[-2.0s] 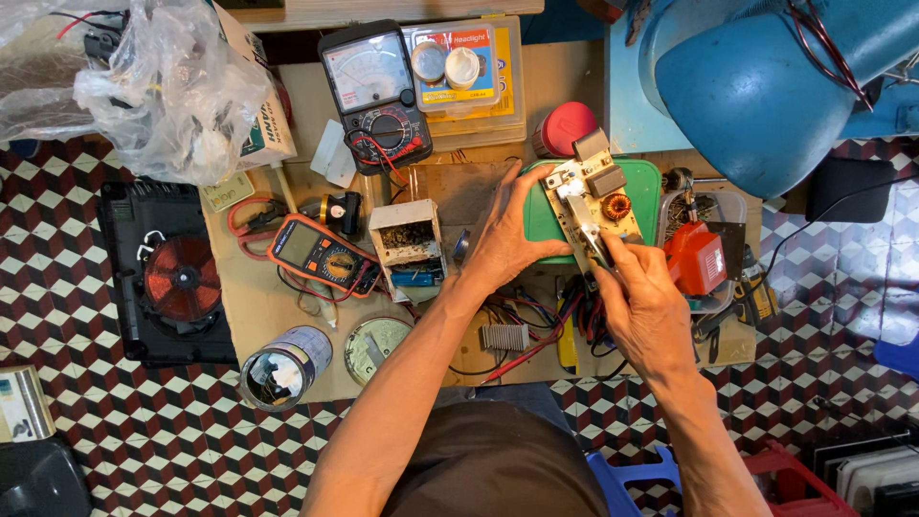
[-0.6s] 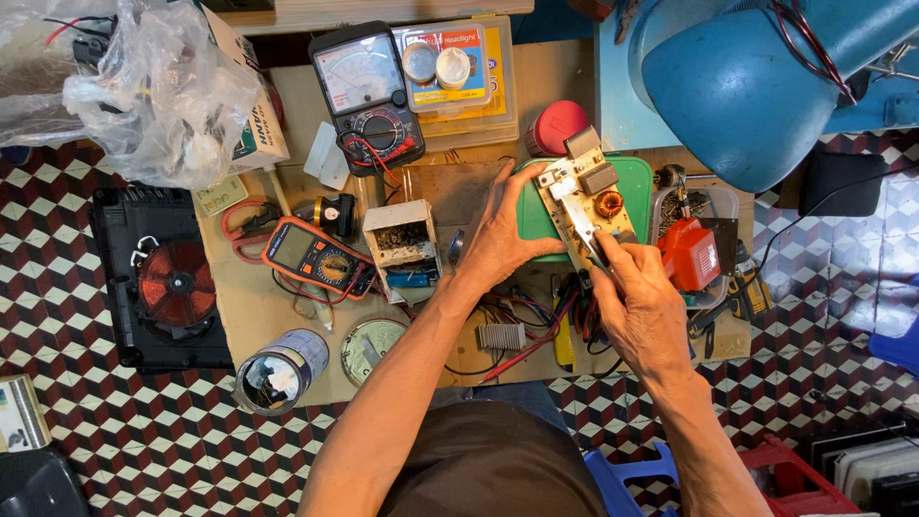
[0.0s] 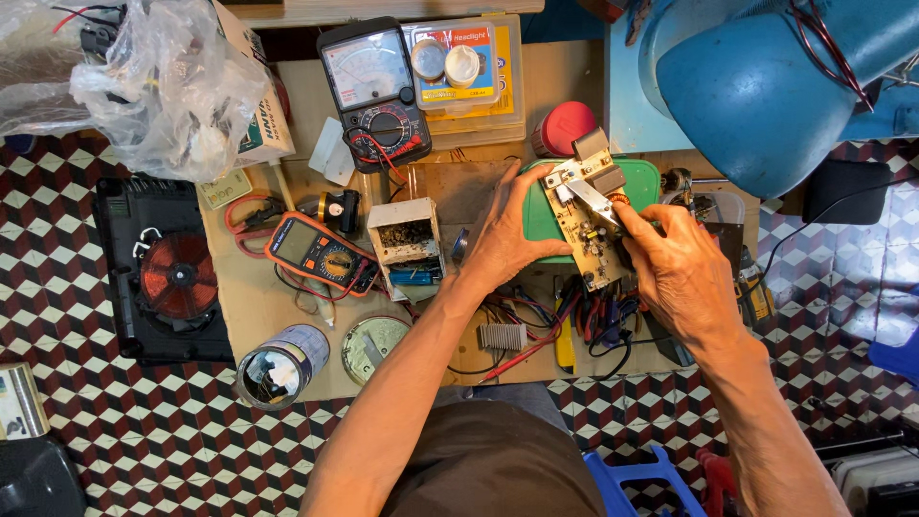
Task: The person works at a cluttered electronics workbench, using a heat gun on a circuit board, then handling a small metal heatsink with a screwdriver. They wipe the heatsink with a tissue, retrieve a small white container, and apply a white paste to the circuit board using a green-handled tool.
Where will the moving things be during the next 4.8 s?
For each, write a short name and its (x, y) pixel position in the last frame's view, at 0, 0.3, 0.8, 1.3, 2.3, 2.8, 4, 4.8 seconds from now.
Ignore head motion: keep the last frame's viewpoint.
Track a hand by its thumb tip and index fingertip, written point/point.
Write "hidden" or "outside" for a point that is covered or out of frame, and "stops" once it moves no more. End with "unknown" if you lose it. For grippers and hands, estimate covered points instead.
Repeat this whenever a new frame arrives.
green-handled utility knife: (620, 224) (619, 224) (619, 223) (618, 237) (605, 270) (593, 261) (569, 290) (579, 292)
left hand: (568, 253)/(544, 165) (568, 252)/(543, 164) (567, 250)/(542, 163) (566, 250)/(541, 162) (569, 250)/(539, 164) (564, 245)/(533, 160) (533, 203)/(531, 179) (539, 207)/(534, 186)
right hand: (631, 244)/(618, 203) (628, 242)/(612, 202) (632, 242)/(618, 200) (625, 254)/(616, 214) (592, 275)/(604, 238) (575, 256)/(594, 220) (575, 268)/(571, 241) (586, 269)/(581, 242)

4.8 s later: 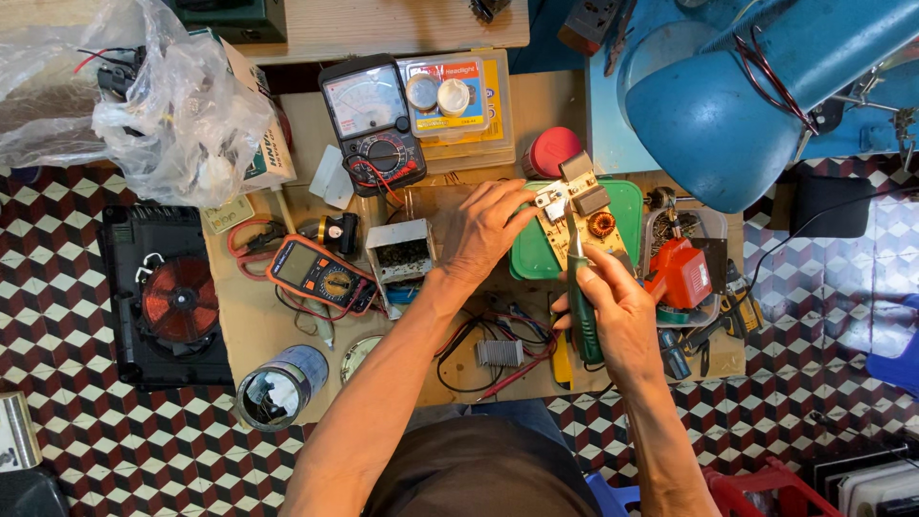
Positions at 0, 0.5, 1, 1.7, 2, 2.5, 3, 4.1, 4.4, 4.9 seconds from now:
green-handled utility knife: (580, 294) (573, 267) (570, 264) (569, 261) (563, 259) (576, 269) (592, 305) (554, 294) (564, 288) (612, 302)
small white paste container: (454, 96) (454, 96) (454, 96) (454, 96) (454, 96) (454, 96) (454, 96) (440, 68) (449, 87) (530, 217)
left hand: (534, 215)/(528, 195) (532, 214)/(527, 194) (533, 212)/(528, 193) (530, 211)/(526, 193) (530, 209)/(525, 192) (529, 211)/(521, 193) (507, 219)/(500, 176) (448, 105)/(432, 50) (451, 113)/(435, 62) (513, 222)/(509, 161)
right hand: (585, 271)/(577, 246) (569, 269)/(577, 231) (561, 270)/(569, 229) (563, 269)/(572, 231) (554, 267)/(562, 229) (571, 275)/(578, 237) (617, 290)/(579, 262) (569, 279)/(550, 248) (576, 277)/(562, 240) (617, 324)/(615, 270)

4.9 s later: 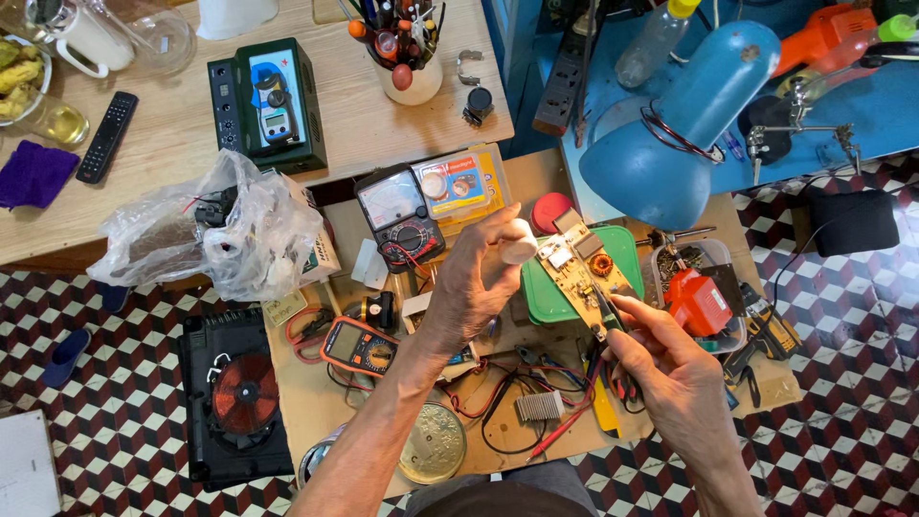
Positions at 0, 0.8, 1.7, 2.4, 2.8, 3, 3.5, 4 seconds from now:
green-handled utility knife: (613, 326) (626, 339) (604, 332) (607, 341) (628, 350) (638, 364) (614, 357) (589, 363)
small white paste container: (517, 243) (520, 274) (523, 285) (523, 296) (507, 278) (495, 270) (506, 289) (509, 291)
left hand: (524, 262)/(513, 219) (526, 300)/(518, 254) (531, 310)/(527, 268) (528, 322)/(530, 281) (512, 299)/(509, 264) (490, 276)/(494, 258) (489, 279)/(511, 288) (516, 302)/(506, 277)
right hand: (617, 341)/(615, 302) (635, 360)/(629, 320) (604, 352)/(598, 310) (600, 356)/(587, 316) (631, 353)/(618, 336) (646, 352)/(613, 340) (633, 345)/(606, 325) (602, 344)/(578, 328)

